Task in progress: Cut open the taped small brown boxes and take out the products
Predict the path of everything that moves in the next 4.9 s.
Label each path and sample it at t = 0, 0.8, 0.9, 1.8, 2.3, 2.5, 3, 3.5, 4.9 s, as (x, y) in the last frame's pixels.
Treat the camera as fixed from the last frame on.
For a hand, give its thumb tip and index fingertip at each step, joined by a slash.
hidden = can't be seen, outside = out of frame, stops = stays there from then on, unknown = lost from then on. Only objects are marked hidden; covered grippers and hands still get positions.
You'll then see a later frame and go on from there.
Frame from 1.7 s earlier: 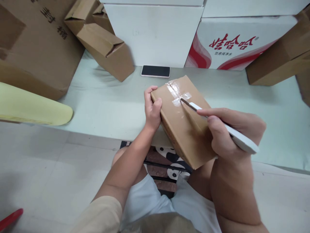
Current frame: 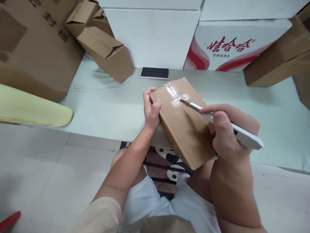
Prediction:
white utility knife: (222, 124) (219, 126) (219, 124) (217, 122) (217, 122) (216, 122) (217, 122) (214, 120) (213, 118)
right hand: (213, 113)/(197, 116) (206, 116)/(196, 119) (206, 117)/(195, 118) (204, 115)/(193, 116) (204, 114)/(193, 116) (204, 114)/(193, 116) (204, 114)/(194, 115) (200, 114)/(191, 114) (199, 113)/(193, 112)

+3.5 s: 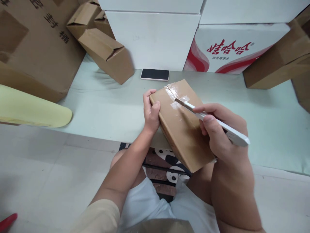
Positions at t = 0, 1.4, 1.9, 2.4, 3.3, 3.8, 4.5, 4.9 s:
right hand: (199, 115)/(190, 115) (198, 115)/(192, 113) (199, 118)/(192, 116) (201, 119)/(193, 117) (201, 120)/(194, 118) (201, 121)/(195, 120) stops

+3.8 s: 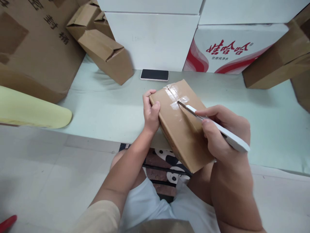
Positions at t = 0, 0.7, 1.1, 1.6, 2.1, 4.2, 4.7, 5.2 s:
white utility knife: (214, 126) (214, 127) (214, 127) (215, 127) (227, 136) hidden (276, 135) (238, 121)
right hand: (201, 121)/(195, 120) (201, 122)/(195, 121) (202, 122)/(195, 122) (202, 123)/(195, 122) (207, 126)/(201, 127) unknown

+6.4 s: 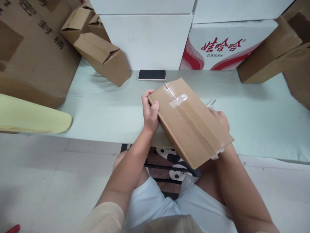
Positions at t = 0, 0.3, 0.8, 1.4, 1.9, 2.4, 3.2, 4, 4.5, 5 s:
small taped brown cardboard box: (188, 122) (188, 121) (191, 112) (193, 108) (185, 119) (185, 116) (184, 117) (179, 114) stops
white utility knife: (210, 106) (210, 106) (210, 106) (210, 106) (210, 106) (210, 106) (215, 108) (251, 136) (294, 141) (280, 144)
left hand: (156, 102)/(153, 93) (157, 101)/(154, 92) (156, 99)/(150, 92) (153, 99)/(149, 92) (142, 101)/(141, 97) (148, 104)/(146, 98) (150, 103)/(147, 97) (153, 98)/(152, 95) stops
right hand: (211, 114)/(210, 113) (237, 132)/(227, 138) (242, 118)/(234, 124) (229, 134)/(226, 121) (210, 155)/(214, 138) unknown

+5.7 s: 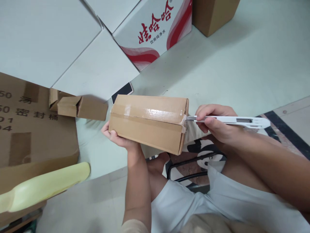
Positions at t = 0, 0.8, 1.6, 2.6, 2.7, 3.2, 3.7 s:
small taped brown cardboard box: (150, 123) (150, 122) (155, 122) (138, 135) stops
white utility knife: (230, 120) (235, 126) (246, 99) (86, 95) (82, 96) (82, 102) (81, 100)
left hand: (111, 131)/(112, 125) (112, 130)/(111, 125) (118, 129)/(116, 123) (122, 125)/(119, 123) stops
right hand: (203, 122)/(196, 124) (204, 117)/(197, 119) (209, 78)/(228, 77) (102, 100)/(98, 101) (100, 103)/(95, 102) (104, 112)/(101, 109) (99, 111)/(101, 105)

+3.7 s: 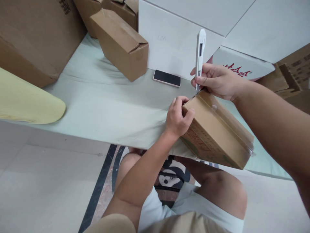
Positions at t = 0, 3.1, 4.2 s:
small taped brown cardboard box: (217, 130) (223, 128) (262, 143)
white utility knife: (200, 61) (253, 136) (253, 136)
left hand: (192, 109)/(188, 105) (210, 106)/(191, 106) (249, 137)/(219, 148)
right hand: (189, 81)/(191, 78) (256, 134)/(238, 121) (280, 142)/(264, 142)

